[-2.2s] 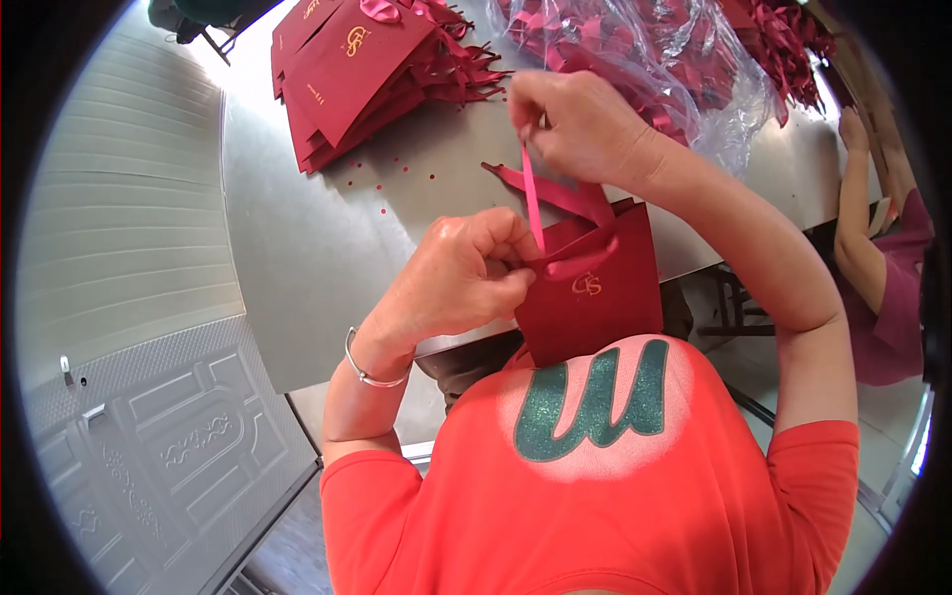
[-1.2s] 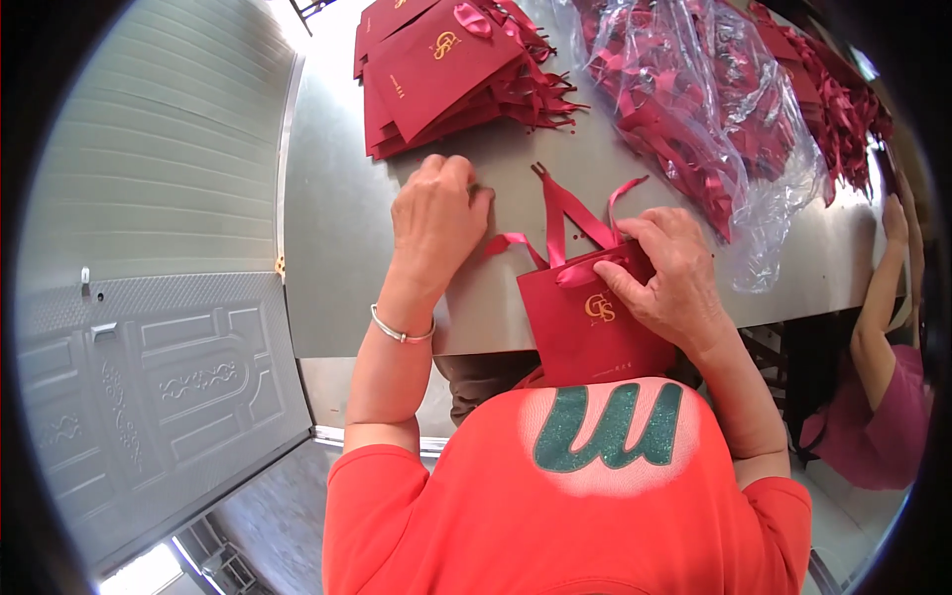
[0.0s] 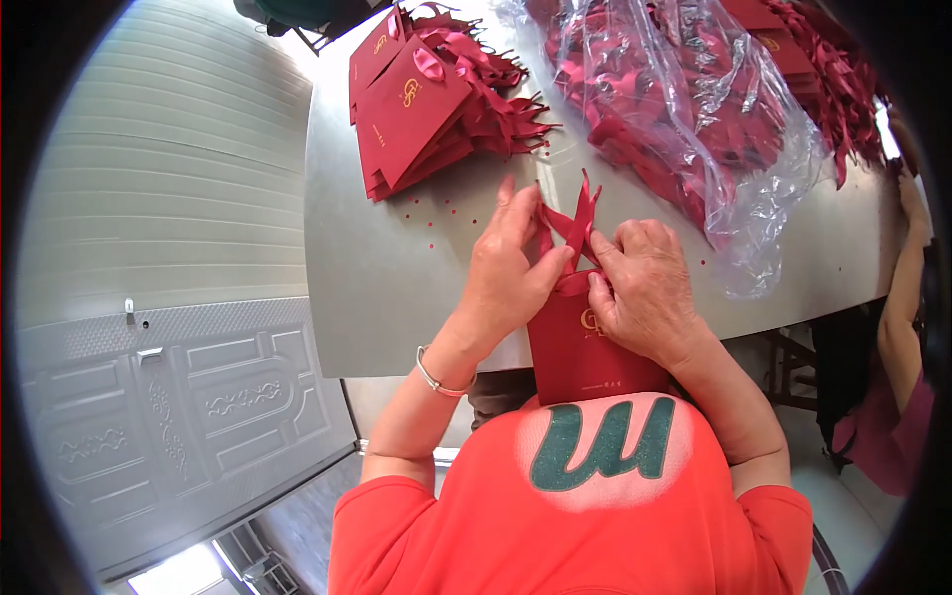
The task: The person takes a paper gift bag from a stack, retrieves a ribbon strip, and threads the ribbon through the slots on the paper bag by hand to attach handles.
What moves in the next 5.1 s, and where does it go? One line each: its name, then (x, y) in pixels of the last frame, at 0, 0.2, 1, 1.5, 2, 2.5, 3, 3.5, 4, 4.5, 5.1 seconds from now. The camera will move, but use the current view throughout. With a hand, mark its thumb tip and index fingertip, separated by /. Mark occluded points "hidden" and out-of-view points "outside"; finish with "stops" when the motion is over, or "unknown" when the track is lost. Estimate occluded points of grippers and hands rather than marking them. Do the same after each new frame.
red paper gift bag with ribbon handles: (592, 339) (593, 338) (594, 315) (595, 310) (601, 307) (619, 308) (613, 302) (590, 340) (585, 391) (598, 389) (589, 401)
left hand: (566, 251)/(544, 192) (559, 232)/(532, 186) (548, 227)/(522, 244) (542, 217)/(515, 222) (518, 177)/(514, 177) (508, 182)/(503, 179) (528, 245)/(509, 225) (549, 306)/(545, 276) (567, 365)/(568, 340) (570, 366)/(571, 342) (546, 350)/(556, 331)
right hand: (603, 278)/(598, 232) (600, 274)/(598, 231) (585, 247)/(580, 221) (568, 241)/(576, 214) (572, 243)/(575, 215) (593, 254)/(585, 223) (644, 299)/(672, 232) (630, 305)/(632, 267) (631, 310)/(637, 311) (636, 291)/(644, 307) (603, 367)/(619, 338)

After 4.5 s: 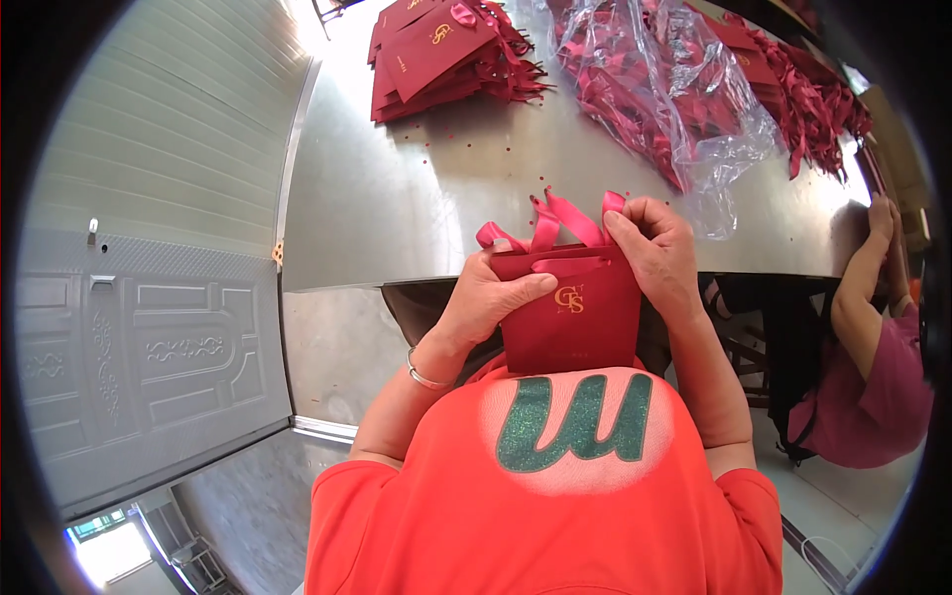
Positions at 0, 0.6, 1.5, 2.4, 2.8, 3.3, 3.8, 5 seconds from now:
red paper gift bag with ribbon handles: (571, 308) (549, 318) (576, 325) (568, 317) (529, 160) outside (458, 5) (420, 13)
left hand: (547, 280)/(548, 262) (524, 266)/(534, 254) (575, 312)/(577, 271) (560, 287)/(563, 260) (391, 205)/(400, 187) (433, 226)/(428, 215) (426, 230)/(422, 219) (564, 153)/(571, 145)
right hand: (611, 217)/(617, 234) (582, 271)/(595, 255) (598, 267)/(607, 265) (583, 251)/(591, 231) (558, 111)/(574, 112) outside (471, 12)/(485, 6) (751, 56)/(749, 48)

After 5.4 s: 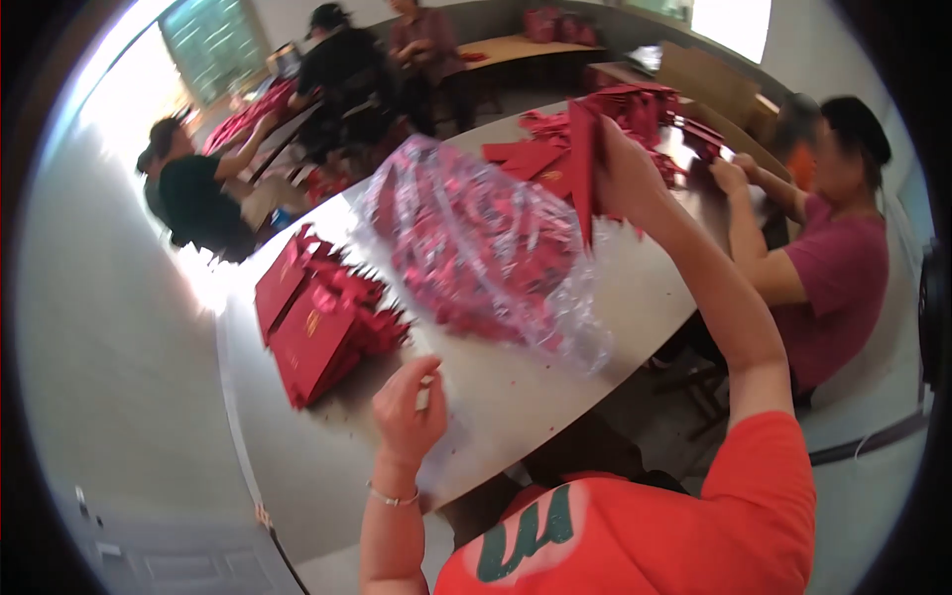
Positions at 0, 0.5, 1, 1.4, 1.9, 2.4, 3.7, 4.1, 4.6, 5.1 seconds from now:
red paper gift bag: (583, 167) (470, 382) (427, 407) (442, 405) (467, 418) (468, 419) (465, 428) (466, 446) (469, 449) (477, 454)
pink-red ribbon strip: hidden hidden hidden hidden hidden hidden (660, 314) (493, 351) (468, 397) (492, 371)
left hand: (431, 376)/(427, 359) (454, 408)/(436, 340) (379, 402)/(379, 396) (399, 378)/(411, 377) (439, 390)/(435, 388) (440, 390)/(437, 388) (442, 399)/(434, 396) (452, 410)/(453, 399) (448, 404)/(449, 396) (459, 408)/(470, 406)
right hand: (582, 153)/(585, 124) (463, 379)/(458, 317) (462, 398)/(475, 332) (473, 416)/(470, 381) (580, 271)/(581, 263) (570, 271)/(572, 265) (676, 265)/(658, 257) (498, 318)/(472, 318) (478, 374)/(452, 366) (487, 354)/(477, 350)

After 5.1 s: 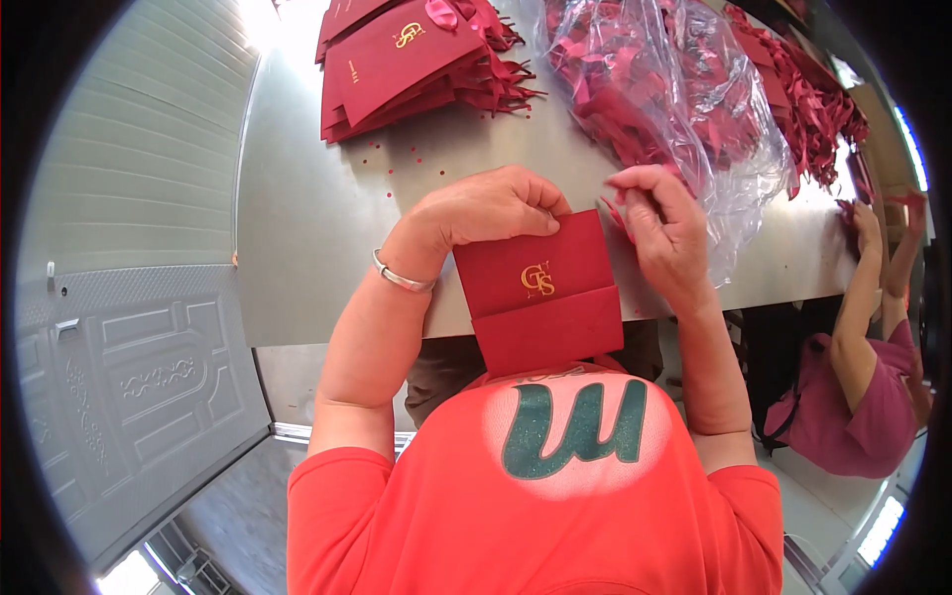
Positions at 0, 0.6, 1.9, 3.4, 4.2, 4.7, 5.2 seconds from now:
red paper gift bag: (540, 295) (559, 302) stops
pink-red ribbon strip: (622, 213) (633, 266) (627, 250) (634, 275) (625, 275) (626, 269) (614, 269)
left hand: (551, 229)/(562, 232) (573, 261)/(590, 254) (572, 258)/(586, 248) (573, 249)/(578, 254) (590, 235)/(579, 248) stops
right hand: (628, 190)/(619, 177) (605, 230)/(601, 227) (598, 236)/(597, 232) (612, 264)/(623, 249) (615, 277)/(616, 266) (618, 259)/(616, 254) (607, 259)/(609, 257)

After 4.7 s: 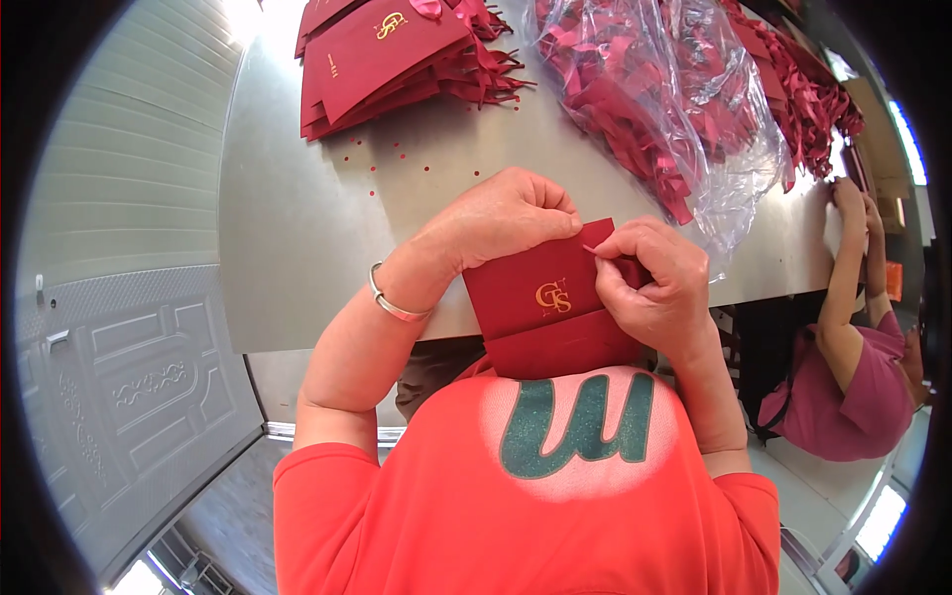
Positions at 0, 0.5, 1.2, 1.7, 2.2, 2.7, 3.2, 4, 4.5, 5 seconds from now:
red paper gift bag: (555, 303) (553, 306) (548, 306) (556, 313) (564, 323) (563, 337) (552, 313) (555, 309) stops
pink-red ribbon strip: (622, 266) (609, 266) (596, 248) (610, 277) (613, 307) (610, 316) (580, 254) (577, 246) (588, 253) (589, 251)
left hand: (578, 224)/(573, 239) (579, 229)/(572, 239) (558, 242)/(569, 243) (565, 252)/(570, 249) (574, 273)/(573, 267) (574, 292)/(569, 283) (566, 254)/(564, 245) (560, 245)/(555, 238) (561, 240)/(556, 234) (564, 237)/(558, 231)
right hand: (613, 256)/(611, 251) (602, 255)/(604, 254) (591, 249)/(600, 233) (599, 225)/(593, 218) (599, 262)/(576, 249) (593, 283)/(567, 270) (567, 147)/(571, 131) (567, 136)/(566, 126) (609, 217)/(613, 212) (556, 162)/(563, 163)

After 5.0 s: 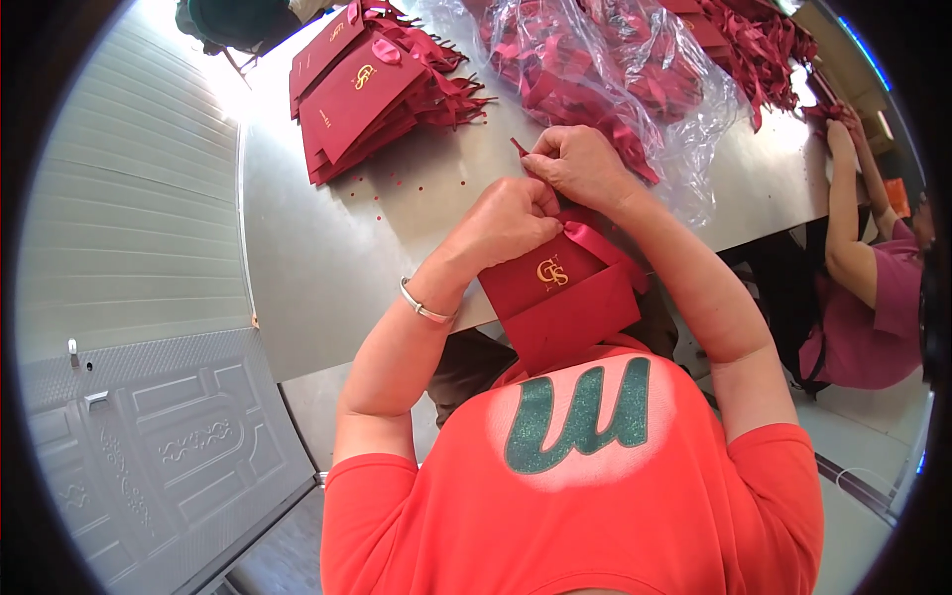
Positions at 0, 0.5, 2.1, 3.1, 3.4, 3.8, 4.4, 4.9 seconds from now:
pink-red ribbon strip: (580, 234) (581, 235) (562, 215) (545, 171) (512, 180) (518, 201) (533, 160) (535, 197)
left hand: (552, 225)/(546, 221) (555, 225)/(548, 220) (561, 222)/(547, 216) (558, 240)/(542, 228) (538, 237)/(529, 224) (490, 259)/(500, 246) (513, 232)/(525, 227) (507, 256)/(529, 258)
right hand: (529, 162)/(537, 162) (540, 160)/(548, 162) (567, 226)/(563, 211) (575, 215)/(553, 208) (542, 231)/(527, 230) (544, 236)/(532, 235) (556, 199)/(548, 194) (562, 220)/(557, 215)

